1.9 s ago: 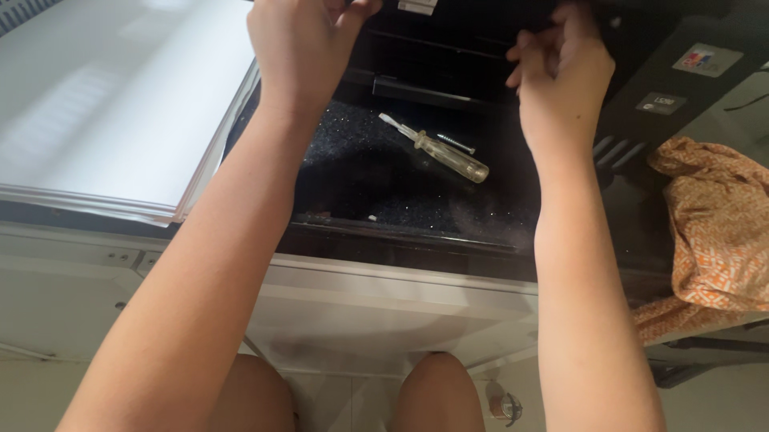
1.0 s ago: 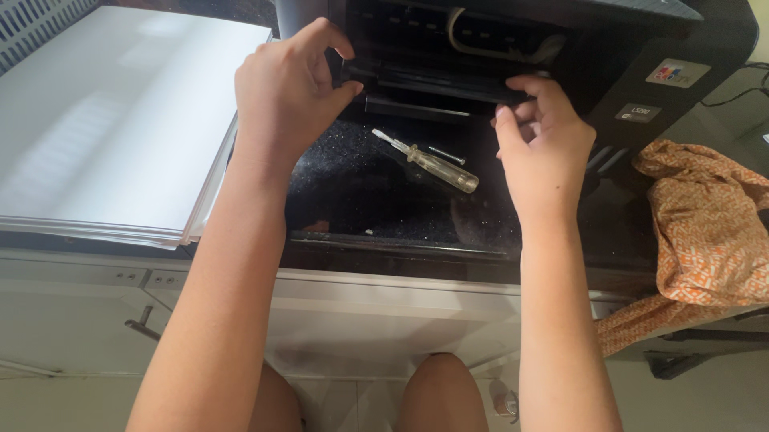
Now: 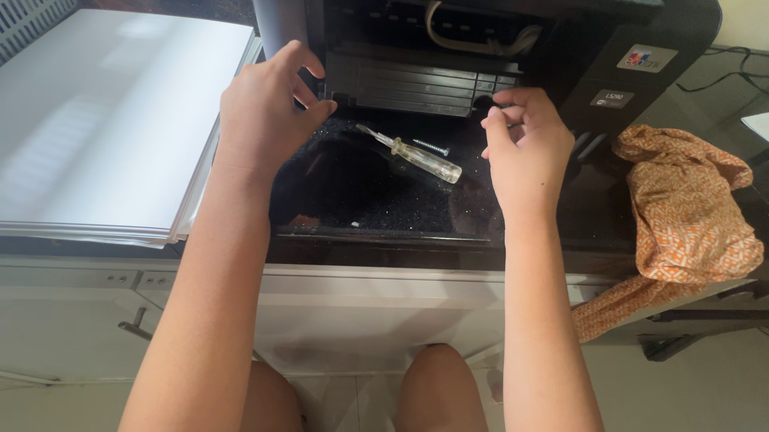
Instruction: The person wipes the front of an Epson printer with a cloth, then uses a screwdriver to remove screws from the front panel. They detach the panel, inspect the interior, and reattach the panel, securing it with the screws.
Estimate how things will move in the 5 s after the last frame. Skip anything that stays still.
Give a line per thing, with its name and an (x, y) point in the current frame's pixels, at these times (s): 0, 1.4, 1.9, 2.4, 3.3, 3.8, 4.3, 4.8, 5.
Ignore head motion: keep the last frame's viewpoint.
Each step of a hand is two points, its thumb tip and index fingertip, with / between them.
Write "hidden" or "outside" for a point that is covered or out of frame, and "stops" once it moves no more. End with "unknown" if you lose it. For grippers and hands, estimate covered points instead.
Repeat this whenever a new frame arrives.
black printer control panel with keypad: hidden outside (486, 0) outside outside outside outside outside outside
left hand: (327, 106)/(311, 74) outside unknown
right hand: (493, 109)/(498, 100) (475, 42)/(469, 4) (468, 51)/outside (472, 47)/outside (487, 42)/outside (500, 38)/outside outside outside outside

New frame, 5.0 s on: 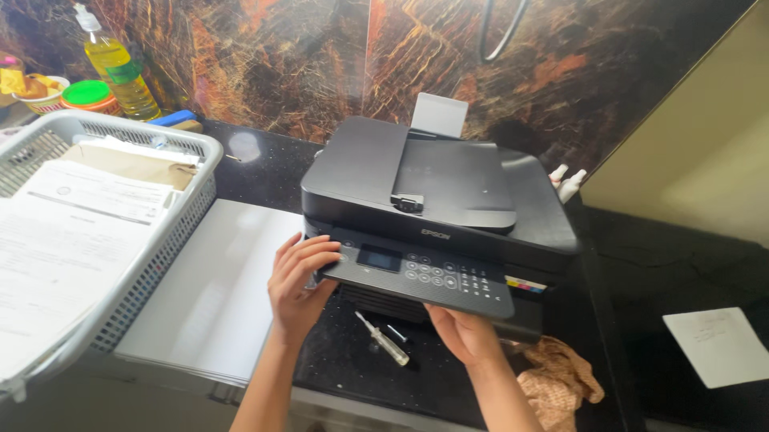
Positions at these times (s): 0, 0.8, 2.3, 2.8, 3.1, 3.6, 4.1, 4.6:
black printer control panel with keypad: (417, 275) (399, 269) (398, 255) (403, 249) (408, 250) (406, 260) (408, 270) (421, 291)
left hand: (342, 273)/(333, 257) (329, 260)/(301, 255) (330, 265)/(311, 269) (336, 264)/(314, 270) (340, 259)/(317, 268) (339, 264)/(316, 267) (342, 268)/(315, 257) (357, 282)/(347, 261)
right hand: (441, 297)/(438, 283) (440, 290)/(429, 277) (434, 278)/(427, 269) (436, 273)/(428, 262) (441, 276)/(434, 265) (449, 290)/(443, 278) (444, 301)/(442, 288) (452, 317)/(444, 305)

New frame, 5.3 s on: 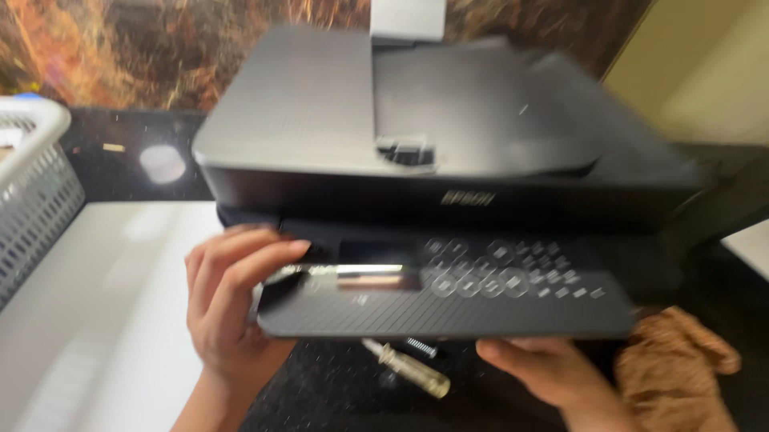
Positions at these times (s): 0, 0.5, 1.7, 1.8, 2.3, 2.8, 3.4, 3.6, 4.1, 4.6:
black printer control panel with keypad: (445, 286) (447, 323) (443, 331) (438, 340) (431, 371) (426, 355) (433, 320) (439, 301) (453, 290) (454, 293)
left hand: (326, 285)/(291, 240) (341, 337)/(293, 304) (341, 347)/(271, 318) (344, 358)/(286, 331) (351, 377)/(312, 361) (334, 366)/(313, 360) (318, 342)/(282, 327) (310, 326)/(279, 311) (315, 318)/(274, 313) (328, 326)/(283, 311)
right hand: (484, 344)/(468, 322) (446, 365)/(428, 339) (429, 381)/(419, 371) (429, 377)/(417, 365) (432, 369)/(419, 356) (435, 360)/(427, 346) (441, 352)/(433, 330) (438, 353)/(430, 328) (442, 329)/(431, 262) (427, 358)/(433, 262)

